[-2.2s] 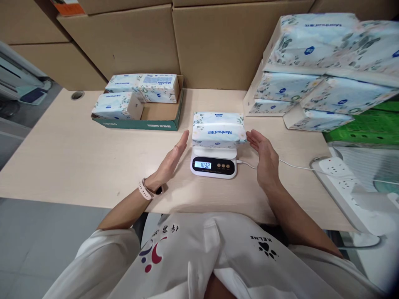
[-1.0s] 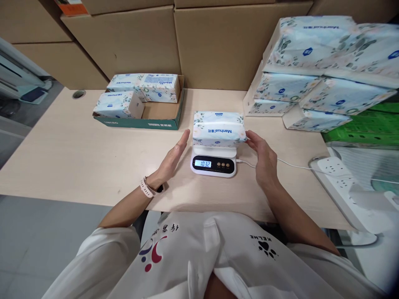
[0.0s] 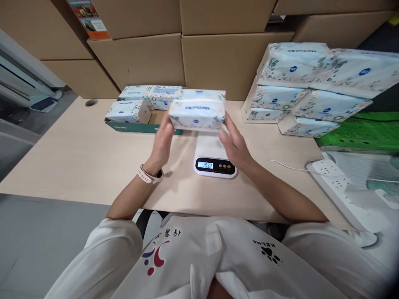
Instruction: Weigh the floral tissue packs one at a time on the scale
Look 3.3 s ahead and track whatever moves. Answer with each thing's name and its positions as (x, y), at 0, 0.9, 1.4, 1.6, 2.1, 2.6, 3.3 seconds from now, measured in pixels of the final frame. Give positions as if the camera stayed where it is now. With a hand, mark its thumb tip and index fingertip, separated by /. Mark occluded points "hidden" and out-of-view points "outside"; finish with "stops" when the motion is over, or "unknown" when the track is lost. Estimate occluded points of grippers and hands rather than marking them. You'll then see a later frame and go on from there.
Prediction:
floral tissue pack: (198, 110) (160, 111) stops
floral tissue pack: (294, 63) (294, 63) (295, 64) (288, 65) (223, 123) (219, 134) (219, 134)
left hand: (173, 123)/(177, 100) (199, 86)/(196, 78) (277, 37)/(286, 63) unknown
right hand: (217, 129)/(216, 109) (331, 75)/(332, 63) (324, 74)/(327, 66) (315, 71)/(311, 70) (239, 143)/(243, 119) (263, 144)/(262, 129) (279, 145)/(266, 131)

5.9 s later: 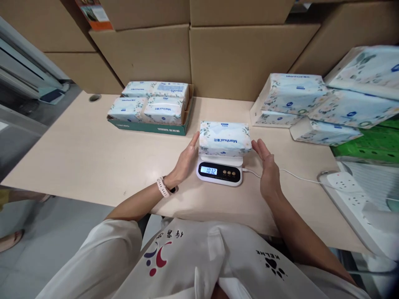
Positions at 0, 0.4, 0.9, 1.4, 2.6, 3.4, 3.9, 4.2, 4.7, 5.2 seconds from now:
floral tissue pack: (224, 138) (209, 122) (166, 80) (166, 74) stops
floral tissue pack: (293, 94) (293, 94) (293, 94) (293, 94) (244, 116) (224, 136) stops
left hand: (192, 144)/(202, 129) (184, 130)/(187, 109) (154, 65)/(150, 63) (234, 69)/(230, 59) unknown
right hand: (269, 154)/(258, 138) (225, 139)/(227, 117) (168, 77)/(178, 68) (292, 92)/(308, 72) (266, 133)/(271, 112) (273, 152)/(268, 136) (280, 154)/(268, 138) (280, 156)/(267, 138) (278, 155)/(265, 139) (277, 156)/(264, 139)

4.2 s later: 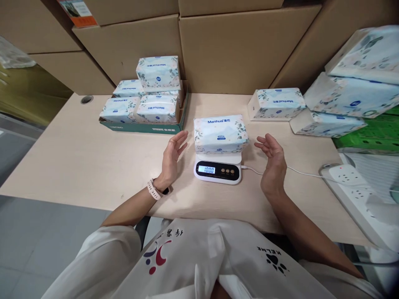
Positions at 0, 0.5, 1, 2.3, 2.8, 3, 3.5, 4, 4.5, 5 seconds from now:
floral tissue pack: (220, 134) (220, 134) (220, 134) (220, 134) (220, 134) (220, 134) (188, 112) (152, 92) stops
floral tissue pack: (277, 105) (277, 105) (277, 105) (277, 105) (277, 105) (277, 105) (277, 105) (277, 105) (266, 105) (238, 107)
left hand: (169, 139)/(184, 133) (171, 139)/(185, 133) (171, 140)/(189, 132) (174, 142)/(191, 134) (175, 143)/(191, 133) (178, 145)/(192, 133) (156, 126)/(161, 104) (129, 93)/(115, 80) (187, 106)/(181, 90) (221, 91)/(225, 95)
right hand: (279, 153)/(265, 135) (277, 152)/(263, 135) (276, 153)/(262, 136) (264, 155)/(255, 135) (262, 155)/(255, 134) (258, 152)/(253, 132) (208, 131)/(214, 103) (208, 84)/(207, 86) (254, 88)/(249, 96) (268, 92)/(248, 99)

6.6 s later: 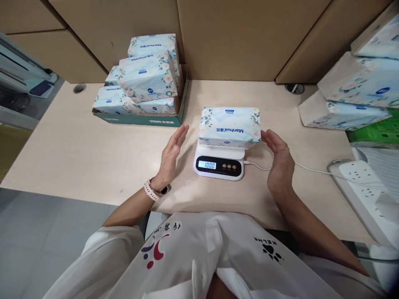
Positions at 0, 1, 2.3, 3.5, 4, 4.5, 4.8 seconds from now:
floral tissue pack: (230, 127) (230, 127) (230, 127) (230, 127) (230, 127) (230, 127) (222, 122)
left hand: (179, 146)/(185, 125) (182, 150)/(189, 128) (179, 148)/(191, 129) (178, 145)/(183, 120) (177, 144)/(184, 121) (191, 136)/(196, 115) (192, 130)/(196, 106)
right hand: (281, 149)/(266, 131) (280, 149)/(267, 131) (280, 150)/(268, 129) (266, 151)/(271, 120) (268, 148)/(270, 120) (270, 138)/(262, 117) (249, 129)/(252, 105)

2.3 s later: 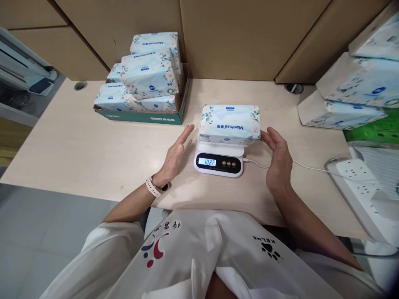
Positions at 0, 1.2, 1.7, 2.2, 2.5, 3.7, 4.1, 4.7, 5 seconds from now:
floral tissue pack: (230, 125) (230, 125) (230, 125) (230, 125) (222, 119) (105, 62) stops
floral tissue pack: (379, 36) (379, 36) (379, 36) (379, 36) (379, 36) (379, 36) (379, 36) (373, 9) (235, 119)
left hand: (180, 144)/(192, 126) (179, 141)/(184, 117) (178, 140)/(185, 118) (192, 132)/(196, 113) (193, 126)/(198, 103) unknown
right hand: (279, 146)/(268, 127) (265, 148)/(270, 118) (268, 145)/(270, 118) (269, 135)/(262, 115) (249, 126)/(252, 103) unknown

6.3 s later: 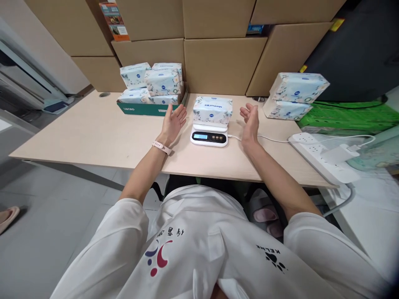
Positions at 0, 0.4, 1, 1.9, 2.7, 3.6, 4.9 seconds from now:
floral tissue pack: (213, 111) (213, 111) (213, 111) (213, 111) (213, 111) (202, 96) (135, 67)
left hand: (171, 102)/(186, 103) (171, 103)/(186, 105) (171, 103)/(187, 106) (173, 104)/(189, 106) (172, 103)/(192, 106) (184, 90)/(187, 89) (238, 42)/(246, 48)
right hand: (256, 107)/(244, 104) (266, 104)/(251, 105) (263, 104)/(250, 105) (265, 103)/(251, 105) (253, 105)/(240, 105) (211, 126)/(222, 99) (353, 75)/(344, 72)

